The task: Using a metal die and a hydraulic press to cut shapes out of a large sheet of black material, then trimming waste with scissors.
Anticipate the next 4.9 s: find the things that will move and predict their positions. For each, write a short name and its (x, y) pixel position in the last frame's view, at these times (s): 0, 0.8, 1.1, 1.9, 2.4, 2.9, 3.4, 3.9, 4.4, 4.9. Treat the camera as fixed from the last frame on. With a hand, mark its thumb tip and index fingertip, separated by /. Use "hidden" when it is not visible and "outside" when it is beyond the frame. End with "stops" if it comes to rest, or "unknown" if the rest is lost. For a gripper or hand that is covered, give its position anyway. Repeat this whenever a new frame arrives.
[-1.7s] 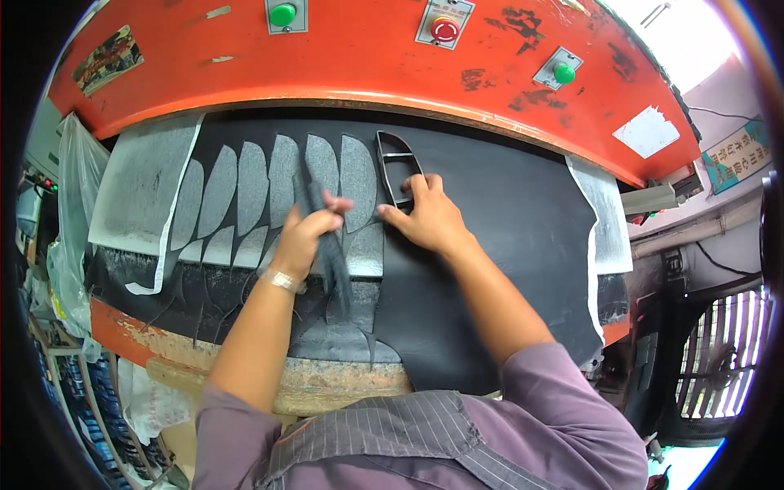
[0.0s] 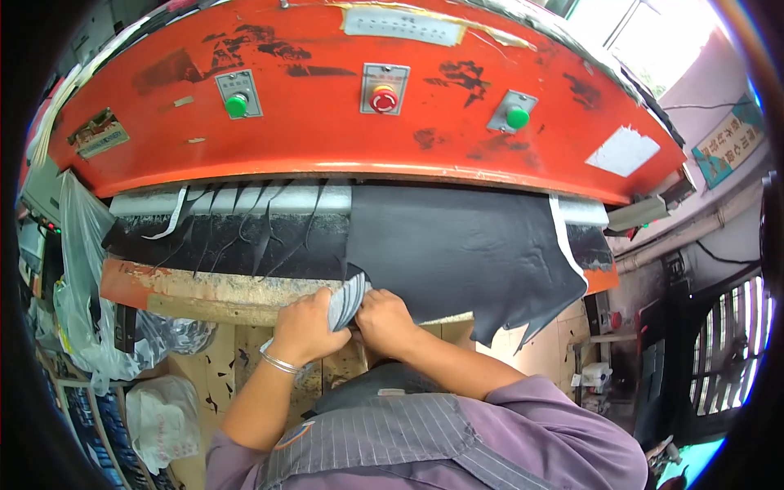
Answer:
curved metal cutting die: hidden (382, 217) (398, 234) (398, 193) (398, 193) (398, 193) (430, 218) (430, 223) (424, 218) (424, 218)
stack of black cut pieces: (347, 301) (297, 289) (366, 290) (243, 125) (345, 315) (315, 355) (359, 294) (393, 284) (267, 187) (339, 334)
left hand: (342, 331)/(326, 305) (313, 282)/(322, 258) (376, 272)/(374, 251) (255, 114)/(238, 96) (334, 339)/(322, 313) (325, 363)/(323, 339) (373, 307)/(378, 271) (413, 283)/(404, 238) (270, 160)/(266, 159) (349, 342)/(330, 311)
right hand: (357, 328)/(358, 316) (383, 238)/(402, 214) (388, 284)/(410, 240) (510, 88)/(560, 85) (354, 341)/(353, 319) (355, 341)/(362, 319) (420, 237)/(441, 213) (419, 278)/(436, 234) (495, 175)/(521, 154) (422, 356)/(424, 329)

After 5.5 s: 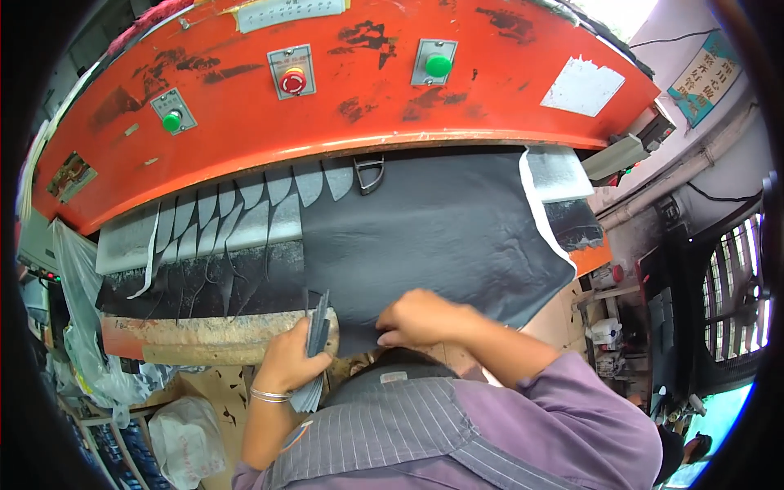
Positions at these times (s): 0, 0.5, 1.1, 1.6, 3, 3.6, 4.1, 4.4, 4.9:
curved metal cutting die: (369, 174) (379, 195) (296, 367) (446, 173) (434, 196) (396, 180) (392, 175) (396, 159) hidden
stack of black cut pieces: (315, 349) (287, 331) (267, 379) (298, 481) hidden hidden hidden hidden hidden
left hand: (324, 352)/(312, 329) (264, 310)/(291, 285) (287, 376)/(284, 357) outside/(261, 456) (247, 265)/(251, 268) (375, 221)/(364, 186) (368, 209)/(360, 179) (203, 141)/(209, 140) (303, 224)/(301, 224)
right hand: (383, 334)/(385, 318) (375, 216)/(394, 184) (338, 411)/(311, 382) (437, 206)/(442, 175) (438, 235)/(441, 194) (388, 231)/(403, 189) (389, 223)/(403, 174) (420, 143)/(440, 114) (396, 250)/(395, 227)

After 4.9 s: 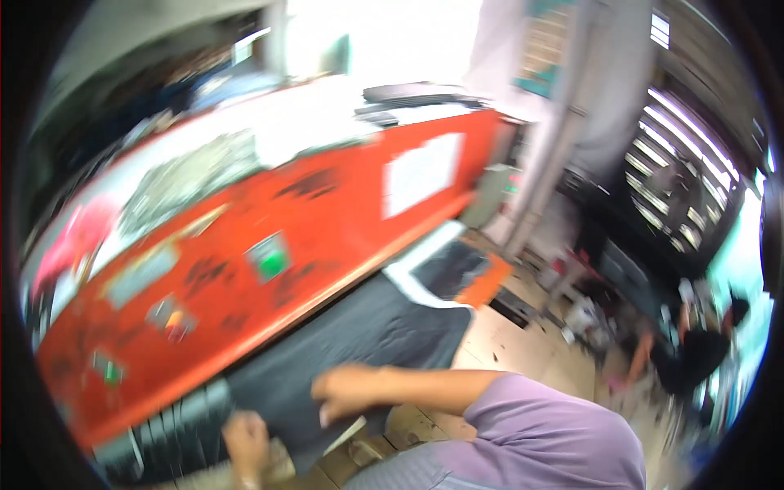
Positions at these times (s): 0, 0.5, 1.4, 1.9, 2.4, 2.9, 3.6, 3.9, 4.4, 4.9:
curved metal cutting die: hidden hidden (345, 331) (344, 330) (323, 319) (323, 319) (343, 327) (374, 323) (368, 322) (370, 332)
left hand: (251, 421)/(251, 420) (343, 442)/(334, 439) (341, 378)/(335, 368) (336, 369)/(327, 357) (117, 371)/(128, 380) (364, 442)/(361, 438) (370, 402)/(364, 399) (372, 364)/(366, 354) (302, 355)/(294, 347) (162, 454)/(173, 460)
right hand: (330, 414)/(323, 394) (350, 434)/(349, 427) (357, 374)/(357, 334) (362, 370)/(351, 328) (302, 270)/(322, 260) (388, 442)/(380, 423) (360, 351)/(363, 327) (389, 362)/(386, 322) (384, 349)/(380, 304) (343, 377)/(362, 349)

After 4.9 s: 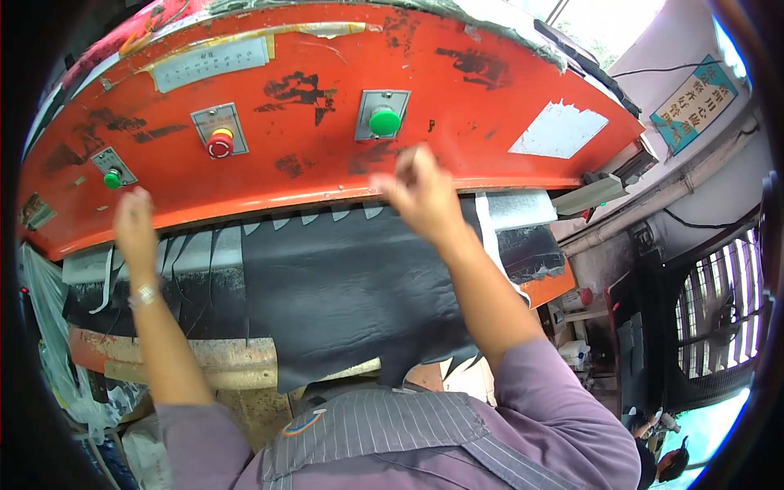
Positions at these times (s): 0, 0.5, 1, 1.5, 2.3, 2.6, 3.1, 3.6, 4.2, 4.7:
curved metal cutting die: (409, 198) (406, 204) (406, 193) (432, 206) (429, 192) (429, 192) (429, 192) (434, 205) (477, 228) (491, 232)
left hand: (151, 193)/(155, 209) (364, 351)/(358, 343) (382, 294)/(382, 287) (411, 241)/(413, 225) (142, 171)/(120, 162) (193, 212)/(190, 199) (350, 334)/(351, 326) (376, 349)/(378, 341) (436, 264)/(437, 249) (280, 228)/(264, 203)
right hand: (372, 189)/(401, 179) (383, 362)/(395, 335) (383, 225)/(404, 210) (428, 248)/(444, 213) (355, 138)/(386, 121) (347, 223)/(370, 209) (371, 331)/(386, 320) (414, 230)/(431, 214) (451, 275)/(465, 238) (440, 265)/(465, 226)

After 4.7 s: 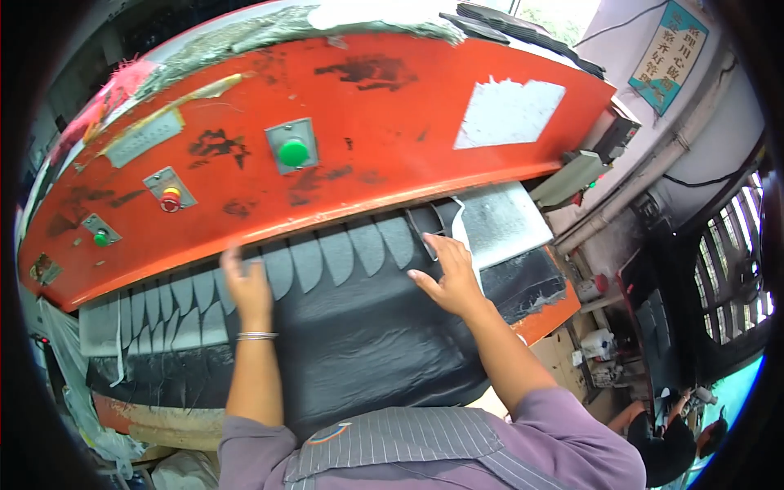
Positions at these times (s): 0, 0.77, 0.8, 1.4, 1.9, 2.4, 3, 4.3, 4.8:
curved metal cutting die: (428, 229) (428, 229) (428, 229) (435, 246) (492, 331) (504, 386) (456, 280) hidden (427, 256)
large black material sheet: (349, 331) (349, 331) (349, 331) (349, 331) (349, 331) (349, 331) (349, 331) (307, 360) (357, 421)
stack of black cut pieces: hidden hidden hidden hidden (445, 276) (400, 395) (227, 374) (259, 361) (256, 417)
left hand: (255, 261)/(238, 240) (293, 369)/(293, 363) (312, 376)/(310, 369) (357, 421)/(351, 417) (426, 356)/(403, 325) (429, 395)/(382, 358) (220, 352)/(216, 346) (277, 381)/(250, 366) (263, 394)/(256, 391)
right hand: (409, 274)/(427, 230) (356, 381)/(371, 349) (359, 385)/(375, 353) (415, 263)/(443, 235) (470, 332)/(463, 301) (468, 353)/(452, 321) (457, 268)/(467, 226) (370, 364)/(394, 348) (440, 256)/(444, 208)

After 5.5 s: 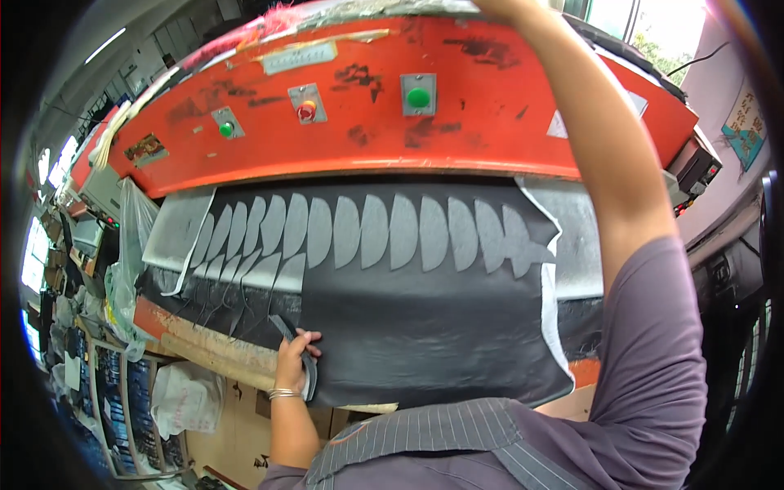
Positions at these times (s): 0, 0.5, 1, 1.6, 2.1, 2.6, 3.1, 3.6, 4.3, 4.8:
large black material sheet: (410, 306) (362, 314) (429, 315) outside outside outside outside outside (444, 475) hidden
stack of black cut pieces: (298, 353) (282, 239) (344, 213) (328, 192) outside (321, 287) (284, 258) (206, 312) (161, 346) hidden
left hand: (307, 334)/(305, 333) (299, 242)/(285, 227) (353, 215)/(344, 189) (346, 199)/(340, 182) outside (357, 319)/(360, 338) (339, 267)/(341, 285) (305, 266)/(308, 281) (144, 337)/(157, 337) outside
right hand: outside (326, 268)/(340, 240) (317, 275)/(337, 264) outside outside outside outside outside (553, 444)/(559, 437) (451, 253)/(466, 232)

